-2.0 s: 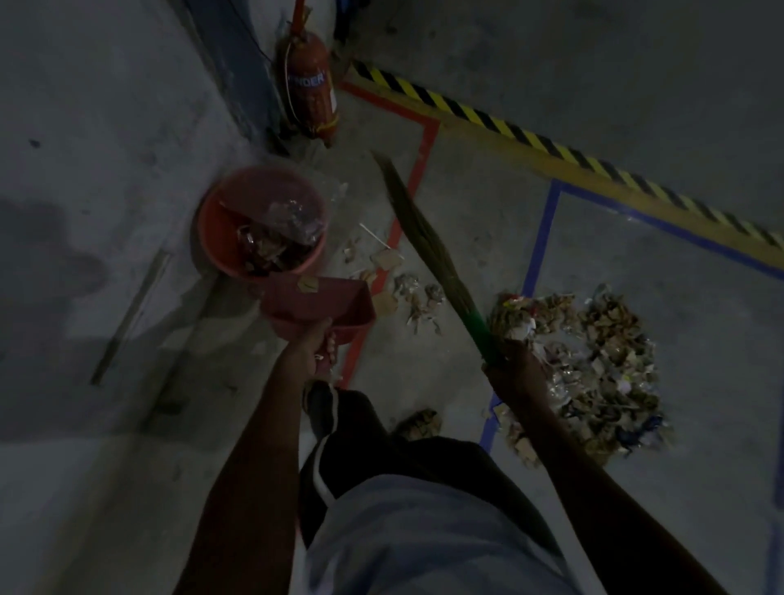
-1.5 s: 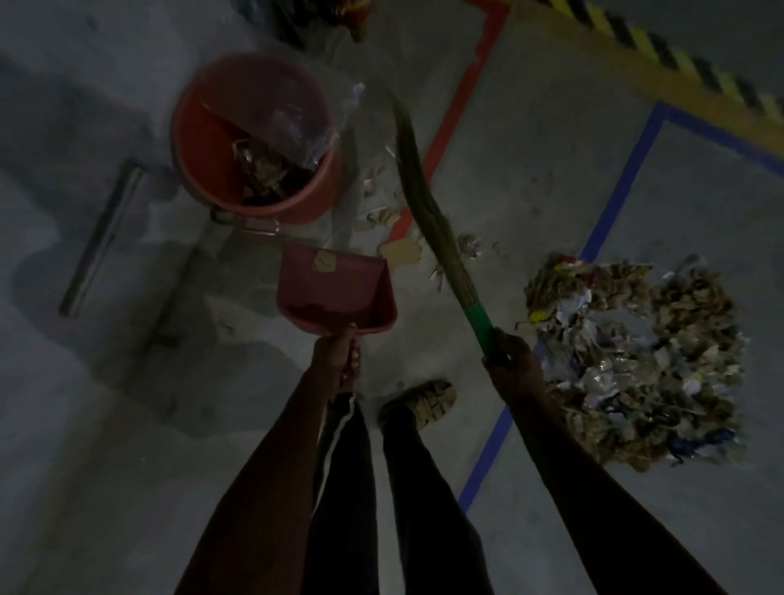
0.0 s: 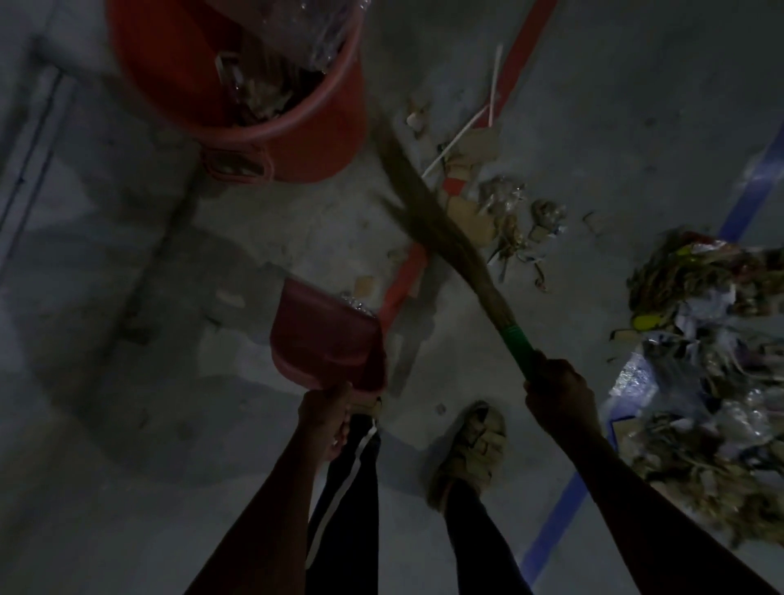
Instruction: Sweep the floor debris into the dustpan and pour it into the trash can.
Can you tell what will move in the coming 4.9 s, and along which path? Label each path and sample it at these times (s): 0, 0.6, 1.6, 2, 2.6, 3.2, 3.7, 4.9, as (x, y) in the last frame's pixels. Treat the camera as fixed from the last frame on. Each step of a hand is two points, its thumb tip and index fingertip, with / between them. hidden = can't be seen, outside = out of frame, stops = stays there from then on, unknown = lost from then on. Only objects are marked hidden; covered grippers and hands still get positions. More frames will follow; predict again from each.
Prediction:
grass broom with green handle: (510, 330) (428, 416) (409, 418) (534, 399) (654, 445) (484, 234) (480, 274) (631, 532)
pink plastic dustpan: (328, 341) (304, 424) (260, 466) (349, 397) (439, 309) (369, 229) (357, 255) (469, 369)
left hand: (348, 386)/(346, 408) (328, 464)/(329, 494) (282, 512)/(279, 544) (363, 449)/(352, 485) (431, 359)/(419, 381) (365, 281)/(349, 300) (352, 309)/(335, 325) (448, 418)/(421, 424)
right hand: (527, 385)/(534, 359) (458, 463)/(462, 437) (429, 461)/(438, 431) (534, 429)/(540, 424) (638, 489)/(657, 474) (475, 270)/(496, 250) (469, 304)/(477, 301) (587, 562)/(624, 556)

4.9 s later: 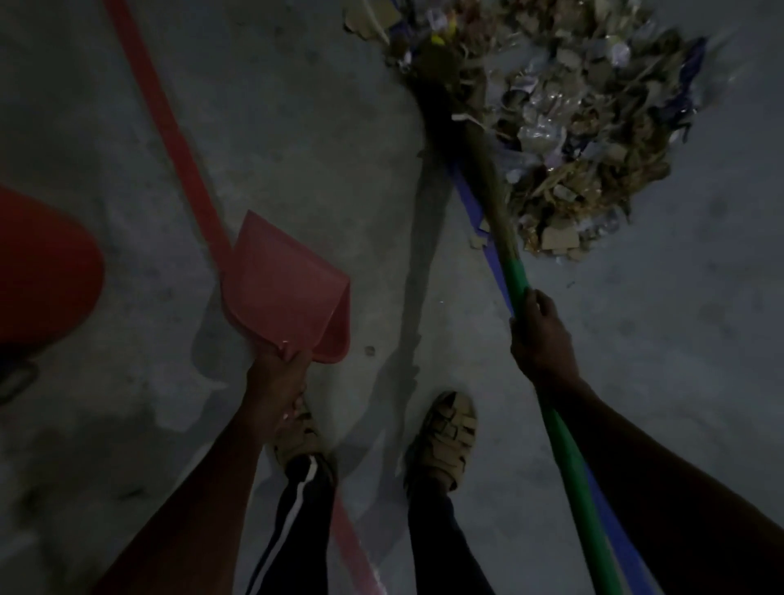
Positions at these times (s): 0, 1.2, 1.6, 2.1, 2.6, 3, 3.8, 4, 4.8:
grass broom with green handle: (513, 270) (484, 432) (550, 369) (565, 272) (517, 170) (383, 83) (448, 59) (507, 81) (437, 118)
pink plastic dustpan: (287, 292) (321, 470) (348, 449) (372, 282) (337, 120) (263, 61) (260, 17) (317, 19) (323, 55)
pile of cardboard, paper and plastic scraps: (551, 110) (551, 110) (551, 110) (551, 110) (551, 110) (551, 110) (561, 79) (576, 90) (572, 98)
left hand: (312, 341)/(305, 369) (356, 504)/(364, 537) (386, 488)/(389, 522) (405, 326)/(407, 353) (370, 179)/(373, 210) (296, 113)/(291, 141) (283, 80)/(270, 93) (335, 77)/(321, 99) (336, 116)/(328, 137)
right hand: (513, 321)/(530, 290) (524, 471)/(505, 434) (562, 425)/(565, 386) (584, 333)/(583, 288) (528, 226)/(528, 190) (393, 126)/(398, 102) (436, 88)/(444, 94) (487, 125)/(502, 115) (436, 155)/(442, 140)

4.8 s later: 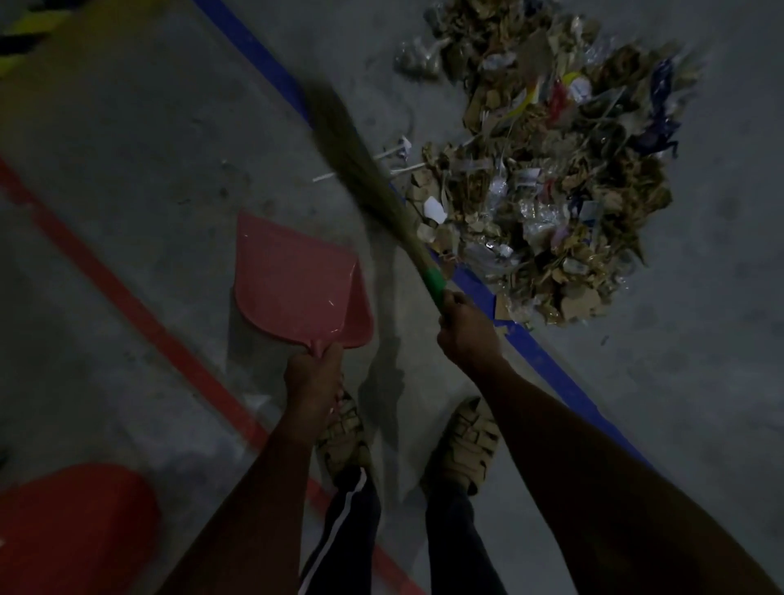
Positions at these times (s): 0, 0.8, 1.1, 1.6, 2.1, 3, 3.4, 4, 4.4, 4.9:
grass broom with green handle: (431, 277) (546, 339) (572, 336) (615, 291) (574, 340) (566, 349) (597, 360) outside hidden hidden
pink plastic dustpan: (301, 285) (396, 310) (417, 325) (456, 320) (471, 300) (492, 293) (530, 283) (628, 181) hidden hidden
pile of cardboard, paper and plastic scraps: (545, 159) (545, 159) (550, 181) (538, 184) (528, 205) (519, 205) (532, 182) (541, 131) stops
left hand: (337, 339)/(338, 368) (408, 369)/(408, 392) (425, 376)/(425, 402) (445, 357)/(440, 373) (457, 338)/(452, 351) (481, 325)/(474, 337) (520, 321)/(510, 340) (568, 354)/(528, 423) unknown
right hand: (445, 320)/(443, 296) (567, 388)/(563, 351) (592, 401)/(587, 356) (608, 362)/(632, 315) (581, 404)/(586, 362) (572, 412)/(577, 374) (600, 425)/(610, 383) outside unknown

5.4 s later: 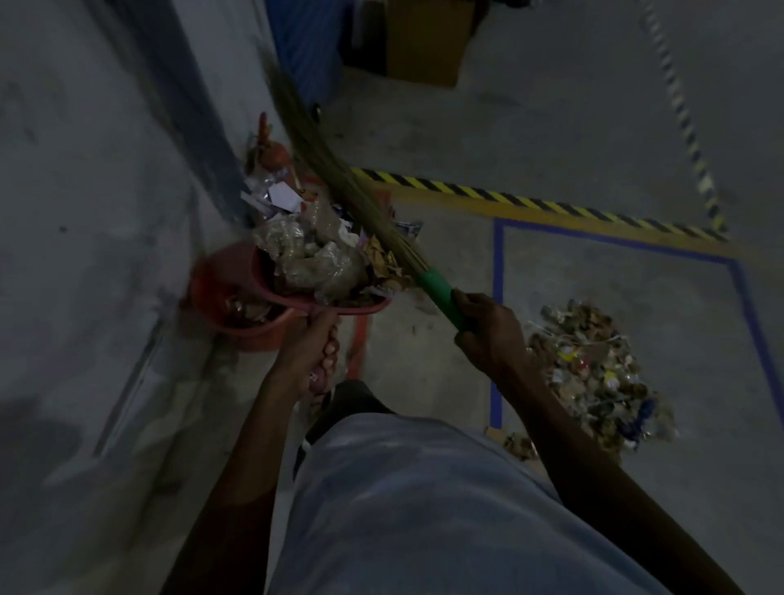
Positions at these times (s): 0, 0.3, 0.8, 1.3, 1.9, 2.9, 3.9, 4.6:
grass broom with green handle: (432, 282) (340, 266) (259, 267) (256, 251) (305, 256) (416, 318) (435, 328) (449, 354)
pink plastic dustpan: (321, 267) (231, 258) (174, 266) (199, 263) (202, 283) (334, 281) (349, 279) (351, 296)
left hand: (336, 314)/(337, 330) (249, 302)/(247, 319) (192, 300)/(184, 312) (210, 290)/(196, 289) (219, 299)/(208, 297) (352, 312)/(353, 324) (358, 309)/(356, 317) (347, 327)/(341, 337)
right hand: (464, 337)/(455, 291) (371, 316)/(363, 274) (285, 298)/(278, 271) (276, 278)/(271, 255) (314, 292)/(322, 264) (421, 341)/(429, 330) (434, 342)/(440, 341) (442, 370)/(451, 370)

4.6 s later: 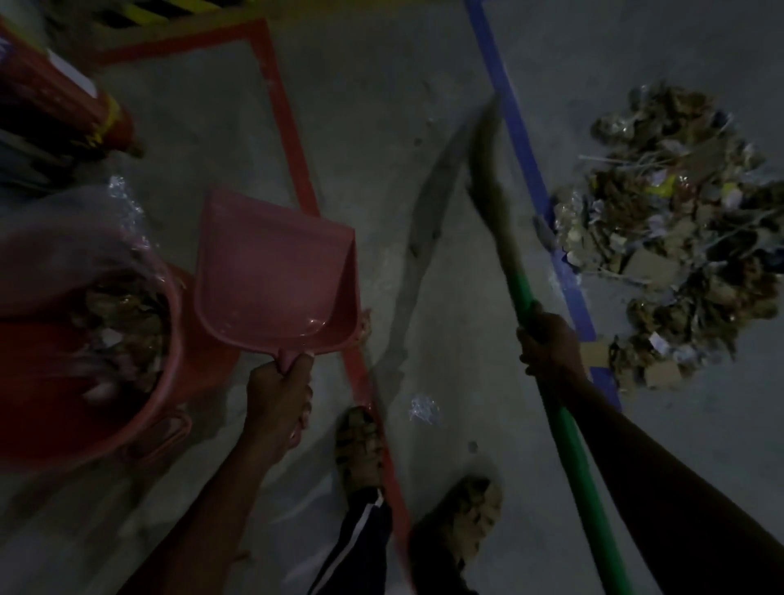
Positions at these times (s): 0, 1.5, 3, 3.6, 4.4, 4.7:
grass broom with green handle: (519, 290) (491, 427) (438, 583) (487, 579) (601, 540) (530, 511)
pink plastic dustpan: (279, 276) (266, 508) outside outside outside (364, 534)
left hand: (307, 348)/(305, 377) (308, 566)/outside outside outside outside outside
right hand: (522, 328)/(532, 316) (498, 475)/(508, 442) outside/(457, 587) outside/(514, 593) (604, 594)/(615, 567) (559, 566)/(551, 524)

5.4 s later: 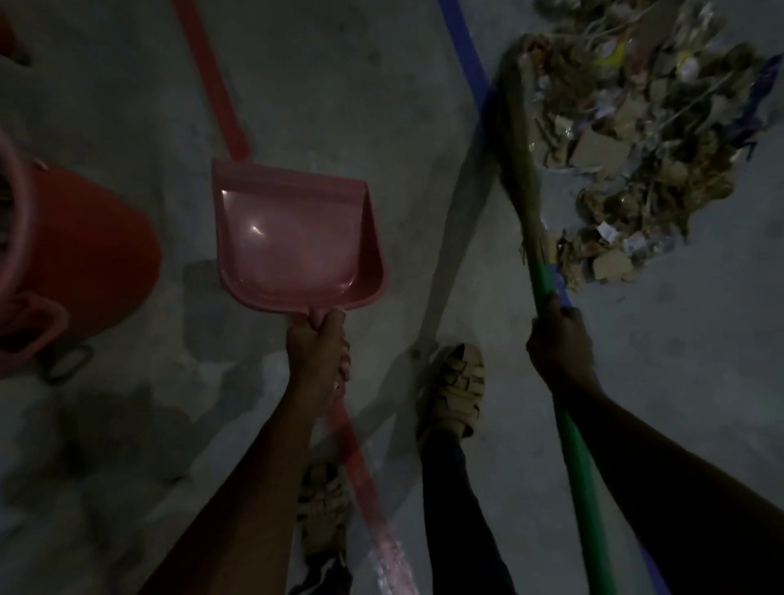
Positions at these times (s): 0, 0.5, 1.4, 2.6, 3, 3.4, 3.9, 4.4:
grass broom with green handle: (541, 276) (388, 256) (594, 214) (689, 312) (670, 389) (632, 394) (639, 324) (542, 370)
pink plastic dustpan: (298, 239) (247, 298) (428, 158) (513, 187) (516, 200) (510, 206) (501, 186) (470, 179)
pile of cardboard, paper and plastic scraps: (643, 135) (643, 135) (643, 135) (675, 96) (706, 100) (721, 109) (730, 89) (707, 103)
left hand: (341, 311)/(335, 328) (302, 345)/(310, 371) (458, 229)/(458, 247) (501, 260)/(497, 281) (494, 274)/(489, 294) (484, 281)/(477, 297) (477, 263)/(476, 281) (439, 256)/(426, 273)
right hand: (537, 325)/(554, 299) (416, 290)/(410, 257) (619, 263)/(611, 235) (669, 381)/(691, 340) (631, 448)/(677, 420) (602, 426)/(619, 424) (608, 357)/(618, 356) (522, 408)/(533, 406)

